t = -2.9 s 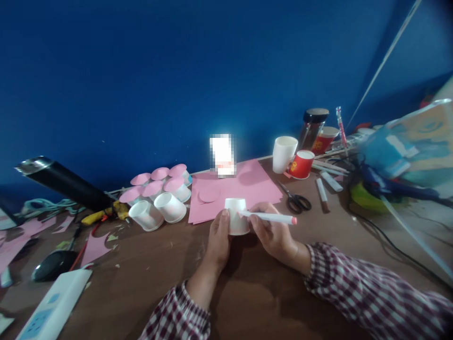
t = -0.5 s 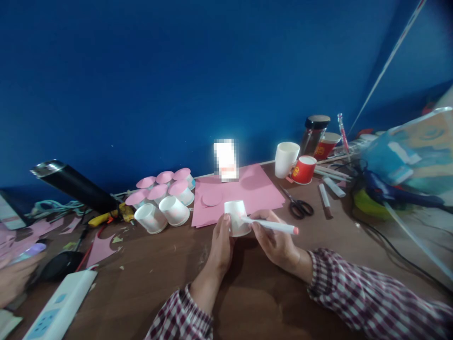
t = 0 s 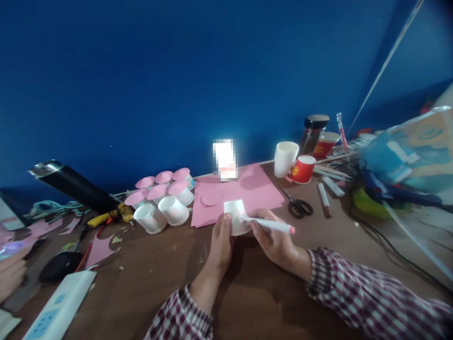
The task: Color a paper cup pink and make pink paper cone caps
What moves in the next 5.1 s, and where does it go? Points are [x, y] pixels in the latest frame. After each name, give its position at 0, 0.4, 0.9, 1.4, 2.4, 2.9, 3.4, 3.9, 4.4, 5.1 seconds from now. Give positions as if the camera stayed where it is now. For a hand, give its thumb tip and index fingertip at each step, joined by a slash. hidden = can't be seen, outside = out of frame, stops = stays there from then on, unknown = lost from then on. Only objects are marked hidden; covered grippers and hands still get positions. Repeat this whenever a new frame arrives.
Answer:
white paper cup: [236, 217] [237, 217] [238, 217] [238, 218] [236, 216] [232, 215] [228, 213] [231, 210] [227, 210] [232, 208]
left hand: [228, 215]/[238, 215] [228, 215]/[239, 215] [230, 215]/[239, 218] [231, 216]/[239, 217] [226, 214]/[239, 213] [221, 211]/[237, 209] [215, 210]/[234, 206] [220, 211]/[233, 205] [222, 211]/[231, 206] [227, 213]/[231, 207]
right hand: [253, 221]/[249, 219] [252, 221]/[249, 219] [252, 221]/[249, 219] [252, 222]/[248, 219] [253, 221]/[251, 219] [257, 217]/[252, 215] [246, 226]/[246, 215] [252, 219]/[249, 211] [253, 216]/[250, 209] [252, 219]/[248, 214]

